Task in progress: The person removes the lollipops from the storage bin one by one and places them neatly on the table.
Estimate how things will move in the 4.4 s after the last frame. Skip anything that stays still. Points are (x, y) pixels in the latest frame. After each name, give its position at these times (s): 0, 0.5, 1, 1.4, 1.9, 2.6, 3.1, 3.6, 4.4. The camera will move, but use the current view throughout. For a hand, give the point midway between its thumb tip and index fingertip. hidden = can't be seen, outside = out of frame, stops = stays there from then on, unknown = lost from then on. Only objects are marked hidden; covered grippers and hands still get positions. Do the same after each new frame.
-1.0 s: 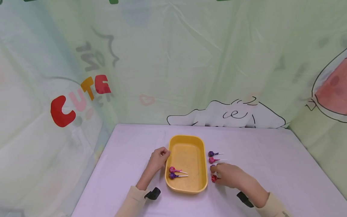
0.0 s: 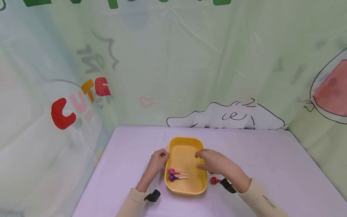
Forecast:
pink lollipop: (173, 172) (173, 172) (173, 172) (171, 172) (172, 171) (175, 170) (179, 168) (191, 168) (209, 167)
right hand: (205, 164) (190, 161) (181, 169) (181, 170) (180, 170) (184, 171) (188, 169) (199, 170) (215, 171)

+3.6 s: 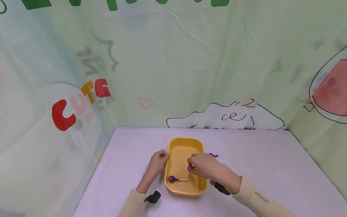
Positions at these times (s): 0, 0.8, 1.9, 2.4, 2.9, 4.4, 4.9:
pink lollipop: (190, 168) (208, 168) (215, 192) stops
right hand: (198, 171) (215, 171) (222, 191) (223, 191) (224, 193) (218, 167) (204, 165)

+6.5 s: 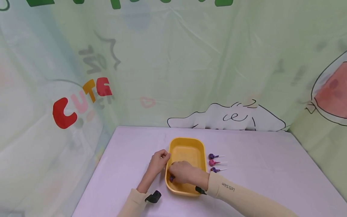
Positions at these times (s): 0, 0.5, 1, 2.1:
purple lollipop: (172, 178) (177, 174) (186, 169) (213, 177)
right hand: (181, 178) (185, 175) (194, 172) (218, 180)

